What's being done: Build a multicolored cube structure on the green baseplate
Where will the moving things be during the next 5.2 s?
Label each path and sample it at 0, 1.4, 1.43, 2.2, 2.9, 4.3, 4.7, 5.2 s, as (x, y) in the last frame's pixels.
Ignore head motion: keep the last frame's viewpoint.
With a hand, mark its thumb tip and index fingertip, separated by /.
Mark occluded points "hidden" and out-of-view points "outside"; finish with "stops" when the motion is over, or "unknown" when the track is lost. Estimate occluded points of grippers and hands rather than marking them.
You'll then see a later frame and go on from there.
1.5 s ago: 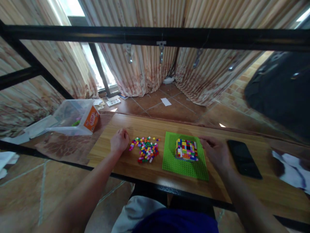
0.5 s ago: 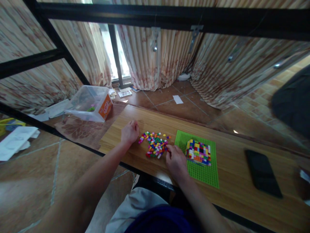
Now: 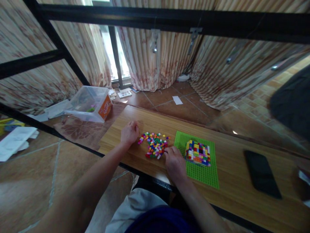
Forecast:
small dark red brick: (165, 152) (207, 142) (206, 142) (204, 144) (203, 143) hidden hidden hidden
right hand: (166, 152)/(164, 153) (211, 143)/(204, 143) (210, 143)/(203, 143) (207, 142)/(201, 140) (205, 143)/(204, 139) (169, 159)/(165, 159) (160, 158)/(157, 159) (165, 156)/(160, 154)

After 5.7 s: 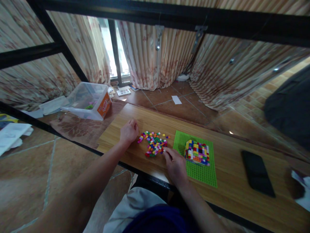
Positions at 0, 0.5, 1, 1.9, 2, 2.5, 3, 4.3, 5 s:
small pale pink brick: (164, 151) (165, 150) (213, 143) (200, 143) (200, 144) (201, 144) (201, 143) hidden hidden
right hand: (166, 152)/(161, 150) (166, 151)/(162, 150) (213, 143)/(212, 143) (203, 144)/(200, 143) (203, 144)/(200, 144) (205, 144)/(202, 145) (204, 145)/(203, 144) (204, 142)/(202, 140) (164, 153)/(160, 155)

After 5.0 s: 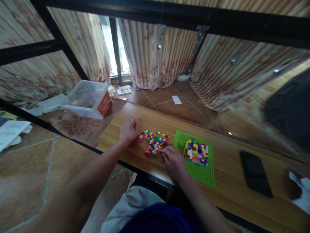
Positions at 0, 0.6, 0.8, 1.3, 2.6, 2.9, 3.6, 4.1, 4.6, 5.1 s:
small purple brick: (160, 151) (178, 147) (205, 140) (202, 143) (202, 143) hidden hidden hidden hidden hidden
small dark brick: hidden hidden hidden hidden hidden hidden (158, 153) (195, 145) (199, 144) (200, 143)
right hand: (164, 153)/(159, 155) (181, 150)/(177, 148) (205, 141)/(202, 140) (202, 144)/(201, 143) (202, 143)/(200, 143) (212, 141)/(210, 140) (160, 154)/(158, 155) (196, 144)/(194, 144) (200, 143)/(199, 144) (202, 144)/(200, 145)

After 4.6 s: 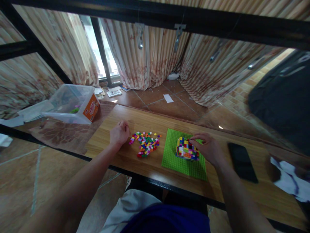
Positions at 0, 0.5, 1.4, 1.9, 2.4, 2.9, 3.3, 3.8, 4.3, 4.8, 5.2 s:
small red brick: hidden hidden hidden hidden hidden hidden (139, 156) (139, 156) (141, 157) (157, 151) (154, 149)
right hand: (190, 140)/(190, 141) (192, 140)/(190, 141) (190, 139)/(188, 141) (189, 139)/(189, 142) (189, 140)/(189, 143) (191, 138)/(192, 140) (184, 145)/(181, 146) (143, 159)/(140, 157) (143, 158)/(141, 159) (159, 153)/(156, 152) (157, 152)/(153, 149)

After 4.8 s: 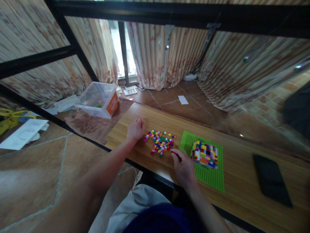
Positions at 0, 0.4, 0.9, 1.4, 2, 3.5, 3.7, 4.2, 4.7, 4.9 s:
small red brick: (171, 151) (169, 148) (169, 149) (171, 148) (216, 144) (208, 141) stops
right hand: (173, 153)/(169, 151) (171, 151)/(167, 149) (171, 150)/(167, 149) (171, 150)/(169, 146) (217, 145)/(211, 143) (212, 144)/(203, 137) (212, 144)/(205, 139) (210, 144)/(203, 140) stops

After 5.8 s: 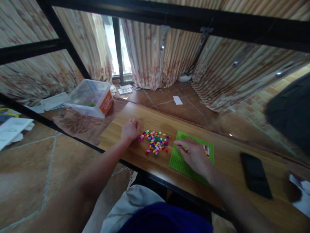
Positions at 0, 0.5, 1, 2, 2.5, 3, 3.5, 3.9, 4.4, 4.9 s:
small pink brick: hidden hidden hidden (160, 151) (164, 146) (191, 147) (214, 142) (200, 141) stops
right hand: (178, 145)/(173, 144) (160, 153)/(157, 152) (157, 155)/(153, 154) (162, 154)/(159, 154) (165, 150)/(162, 149) (193, 150)/(188, 147) (215, 142)/(210, 141) (201, 143)/(198, 142) (201, 141)/(198, 145) (201, 141)/(197, 146)

